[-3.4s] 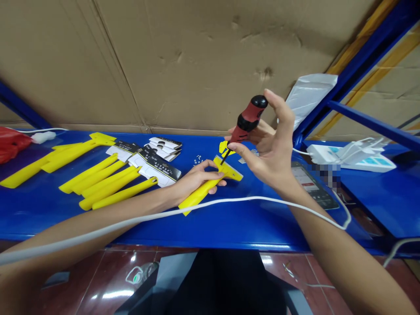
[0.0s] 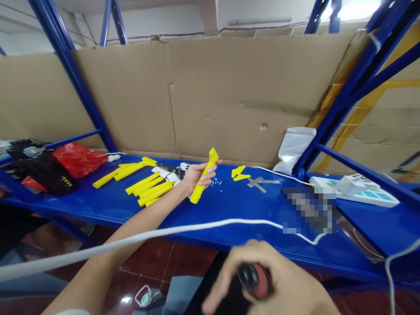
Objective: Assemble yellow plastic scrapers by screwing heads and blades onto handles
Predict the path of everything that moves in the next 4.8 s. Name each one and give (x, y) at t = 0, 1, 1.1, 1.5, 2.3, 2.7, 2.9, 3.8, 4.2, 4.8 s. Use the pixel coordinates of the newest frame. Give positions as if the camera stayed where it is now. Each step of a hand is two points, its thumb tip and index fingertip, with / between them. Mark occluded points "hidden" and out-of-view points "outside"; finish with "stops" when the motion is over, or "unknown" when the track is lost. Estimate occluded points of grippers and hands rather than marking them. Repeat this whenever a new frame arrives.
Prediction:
red and black screwdriver: hidden (259, 162) (259, 164) (255, 167) (268, 165) (274, 165) (272, 165) (261, 168) (254, 171) (262, 165)
yellow plastic scraper: (205, 175) (223, 169) (221, 169) (225, 176) (239, 159) (247, 153) (244, 155) (231, 160) (225, 163) (212, 162)
black and white card sleeve: (193, 167) (193, 167) (193, 167) (193, 167) (198, 160) (223, 161) (225, 164) (221, 160) (226, 162) (220, 158)
left hand: (211, 164)/(217, 159) (226, 170)/(224, 170) (224, 168)/(225, 171) (227, 174)/(230, 179) (203, 165)/(194, 149) (219, 177)/(215, 150) (222, 180)/(218, 151) (225, 178)/(213, 149) (228, 181)/(217, 155) (220, 164)/(220, 168)

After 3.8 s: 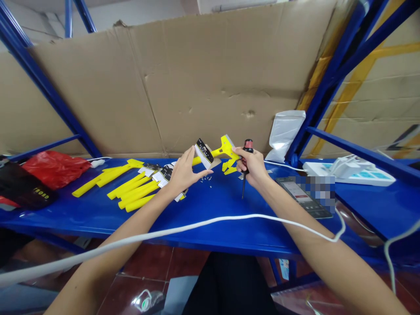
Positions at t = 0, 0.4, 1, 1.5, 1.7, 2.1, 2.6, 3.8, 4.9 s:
red and black screwdriver: (247, 159) (239, 163) (246, 156) (238, 162) (235, 164) (233, 165) (214, 181) (247, 143) (248, 169)
yellow plastic scraper: (216, 153) (211, 157) (197, 157) (197, 177) (192, 182) (194, 187) (174, 200) (151, 203) (151, 203)
black and white card sleeve: (204, 154) (209, 157) (198, 152) (202, 155) (201, 156) (206, 165) (192, 188) (172, 182) (172, 182)
yellow plastic scraper handle: (119, 172) (119, 172) (119, 172) (119, 172) (119, 172) (119, 172) (119, 172) (119, 169) (220, 181)
left hand: (212, 174)/(198, 144) (216, 176)/(202, 150) (203, 159)/(205, 163) (201, 152)/(204, 171) (203, 162)/(195, 174) (209, 173)/(208, 184) (187, 196)/(178, 183) (123, 166)/(120, 167) (230, 166)/(221, 169)
right hand: (229, 147)/(237, 151) (220, 154)/(228, 156) (231, 141)/(235, 147) (223, 157)/(226, 152) (217, 160)/(221, 152) (214, 161)/(222, 161) (202, 189)/(211, 186) (257, 136)/(257, 142) (243, 178)/(243, 173)

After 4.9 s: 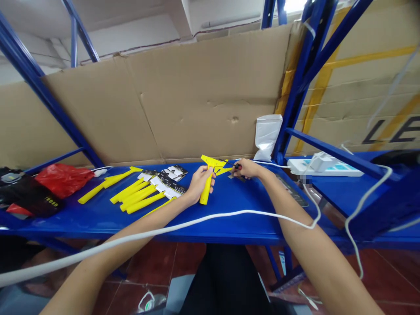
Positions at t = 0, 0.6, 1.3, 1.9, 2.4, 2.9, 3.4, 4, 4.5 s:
red and black screwdriver: (238, 169) (239, 147) (218, 164) (217, 166) (228, 163) (229, 169) (228, 169) (233, 154) (229, 155)
yellow plastic scraper handle: (209, 180) (195, 176) (195, 192) (193, 192) (190, 189) (189, 190) (190, 192) stops
metal scraper blade: (235, 175) (231, 153) (213, 171) (213, 173) (205, 167) (204, 167) (208, 170) (209, 173) (210, 174)
yellow plastic clamp plate: hidden (218, 165) (218, 165) (218, 165) (218, 165) (218, 165) (219, 166) (217, 151) (214, 155)
left hand: (216, 166)/(211, 170) (204, 166)/(202, 166) (216, 177)/(214, 182) (215, 176)/(212, 181) (210, 170)/(207, 174) (210, 171)/(206, 174) (213, 174)/(209, 178) (215, 177)/(212, 181) (215, 177)/(213, 181)
right hand: (233, 177)/(234, 173) (226, 152)/(232, 154) (206, 167)/(214, 172) (205, 170)/(214, 174) (221, 166)/(222, 167) (225, 176)/(224, 171) (224, 173)/(226, 169) (218, 150)/(221, 152) (214, 152)/(221, 153)

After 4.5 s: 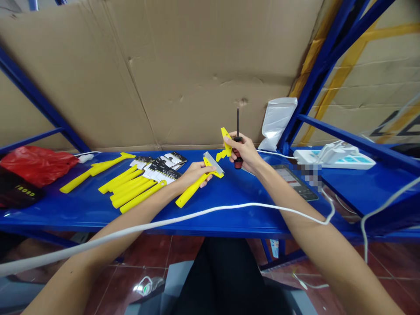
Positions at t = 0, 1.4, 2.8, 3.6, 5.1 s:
red and black screwdriver: (238, 143) (220, 157) (224, 153) (225, 149) (226, 148)
metal scraper blade: (213, 163) hidden (215, 159) (216, 155) (215, 154)
yellow plastic clamp plate: (226, 140) (210, 161) (212, 163) (212, 159) (211, 158)
left hand: (219, 167)/(216, 171) (218, 168)/(214, 170) (214, 159)/(214, 167) stops
right hand: (222, 138)/(228, 140) (208, 163)/(217, 163) (209, 160)/(217, 155) (212, 157)/(215, 149) (212, 156)/(215, 152)

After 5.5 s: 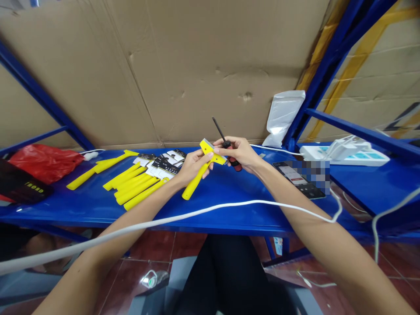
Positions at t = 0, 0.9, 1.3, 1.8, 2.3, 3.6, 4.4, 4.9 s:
red and black screwdriver: (227, 145) (231, 142) (222, 156) (227, 153) (225, 159) hidden (232, 167) (232, 167)
yellow plastic scraper handle: (199, 175) (197, 167) (192, 158) (198, 169) (191, 168) (192, 172) (193, 176) (193, 177)
metal scraper blade: (214, 148) (211, 140) (199, 129) (210, 144) (203, 144) (206, 148) (210, 153) (210, 153)
yellow plastic clamp plate: (212, 152) (209, 144) (197, 135) (208, 148) (201, 148) (205, 152) (208, 156) (208, 156)
left hand: (216, 153)/(214, 156) (212, 148)/(209, 154) (202, 138)/(197, 146) (211, 150)/(211, 156) (203, 150)/(204, 156) (205, 154)/(205, 160) (210, 158)/(208, 165) (210, 158)/(209, 166)
right hand: (213, 151)/(213, 147) (216, 142)/(222, 150) (213, 163)/(219, 157) (227, 158)/(219, 154) (222, 164)/(223, 161) (213, 174)/(213, 176) (222, 148)/(220, 149) (219, 151)/(218, 153)

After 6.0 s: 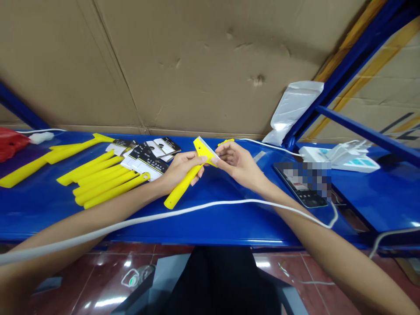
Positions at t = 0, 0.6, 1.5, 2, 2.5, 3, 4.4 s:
yellow plastic scraper handle: (187, 179) (186, 176) (188, 175) (186, 173) (186, 173) (186, 176) (175, 162)
metal scraper blade: (209, 148) (207, 143) (209, 149) (206, 147) (208, 147) (211, 151) (196, 140)
yellow plastic clamp plate: (205, 152) (204, 148) (207, 153) (204, 151) (205, 151) (208, 154) (193, 143)
left hand: (210, 157)/(206, 164) (206, 152)/(200, 161) (208, 156)/(206, 164) (206, 154)/(202, 163) (208, 154)/(204, 162) (211, 158)/(206, 166) (194, 146)/(192, 152)
right hand: (211, 161)/(217, 154) (266, 199)/(271, 190) (246, 190)/(247, 185) (265, 192)/(275, 189) (292, 199)/(313, 200) (292, 200)/(315, 203) (199, 159)/(198, 157)

